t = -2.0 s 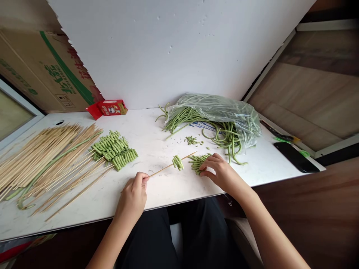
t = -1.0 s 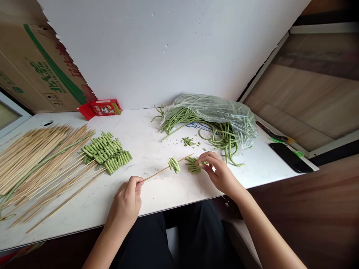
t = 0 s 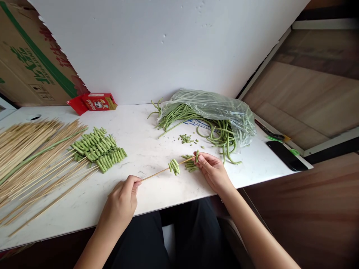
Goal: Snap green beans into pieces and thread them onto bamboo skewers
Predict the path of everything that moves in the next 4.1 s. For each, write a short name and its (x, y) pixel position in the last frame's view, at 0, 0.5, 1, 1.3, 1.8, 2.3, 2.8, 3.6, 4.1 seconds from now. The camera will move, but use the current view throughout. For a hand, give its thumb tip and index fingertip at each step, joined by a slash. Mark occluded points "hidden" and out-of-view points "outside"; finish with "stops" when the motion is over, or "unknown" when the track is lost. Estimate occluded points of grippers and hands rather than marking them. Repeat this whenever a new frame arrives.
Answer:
short green bean piece: (197, 157) (197, 157) (195, 158) (195, 158) (195, 158) (195, 160) (195, 161) (193, 163) (184, 168)
right hand: (199, 157)/(195, 156) (199, 157)/(196, 159) (197, 158)/(195, 165) (197, 158)/(195, 161) (198, 158)/(197, 161) (196, 159)/(195, 163) (194, 161)/(194, 162) (193, 163)/(193, 165) (184, 170)/(183, 172)

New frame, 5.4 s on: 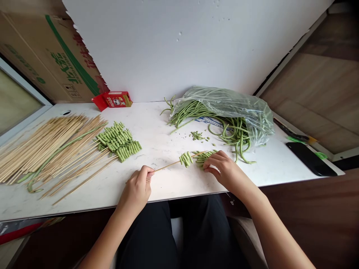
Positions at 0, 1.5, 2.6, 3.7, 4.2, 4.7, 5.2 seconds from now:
right hand: (206, 166)/(203, 170) (210, 155)/(206, 151) (211, 155)/(207, 151) (208, 158)/(206, 157) (211, 155)/(208, 156) (208, 157)/(207, 160) (208, 158)/(207, 160)

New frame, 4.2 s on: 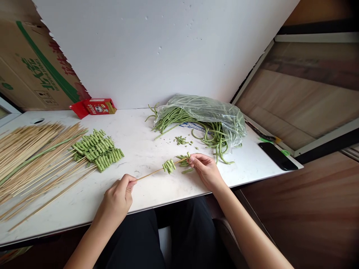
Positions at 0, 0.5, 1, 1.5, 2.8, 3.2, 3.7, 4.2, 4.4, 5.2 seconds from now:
left hand: (132, 182)/(134, 183) (130, 182)/(133, 185) (130, 183)/(133, 187) (127, 185)/(132, 187) stops
right hand: (191, 158)/(189, 159) (189, 160)/(189, 163) (188, 160)/(188, 163) (188, 163)/(188, 162) (185, 161)/(185, 163) (186, 165)/(186, 164) (184, 162)/(184, 166) (185, 167)/(185, 166) (184, 164)/(184, 165) (183, 163)/(183, 161)

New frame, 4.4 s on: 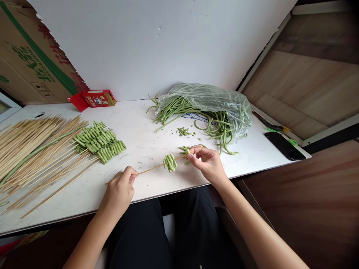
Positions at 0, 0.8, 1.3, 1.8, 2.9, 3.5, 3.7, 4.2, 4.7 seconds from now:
short green bean piece: (174, 161) (174, 158) (175, 160) (177, 163) (175, 158) stops
short green bean piece: (188, 152) (187, 150) (186, 152) (179, 161) (178, 157) stops
right hand: (187, 154)/(188, 155) (186, 153)/(186, 151) (185, 153)/(187, 157) (179, 162)/(179, 162) (182, 158)/(182, 153) (191, 156)/(191, 157) (194, 148)/(192, 153) stops

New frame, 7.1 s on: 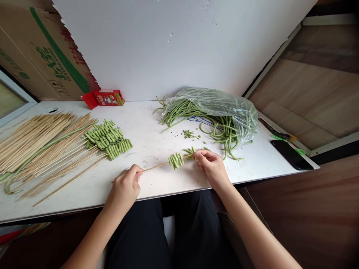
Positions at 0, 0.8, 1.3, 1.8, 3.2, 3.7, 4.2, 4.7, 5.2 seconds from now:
short green bean piece: (194, 153) (184, 155) (183, 154) (183, 153) (183, 154) (184, 154) (183, 154) (184, 156) (184, 157)
right hand: (195, 153)/(194, 157) (198, 150)/(192, 157) (197, 158)/(192, 151) (195, 159)/(191, 161) (196, 151)/(195, 148) (196, 151)/(195, 148) (196, 151)/(196, 148) (196, 153)/(197, 150) (195, 155)/(195, 152)

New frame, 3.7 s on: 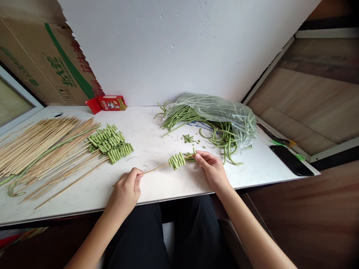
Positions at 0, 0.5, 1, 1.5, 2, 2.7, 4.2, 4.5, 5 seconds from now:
short green bean piece: (195, 153) (194, 153) (196, 154) (195, 156) (195, 155) (194, 158) (186, 159) stops
right hand: (195, 156)/(194, 152) (195, 156)/(195, 153) (195, 157)/(196, 155) (194, 160)/(194, 157) (196, 158)/(195, 160) (193, 160)/(193, 162) (196, 161)/(194, 162) (196, 162)/(193, 161) (194, 157)/(192, 157)

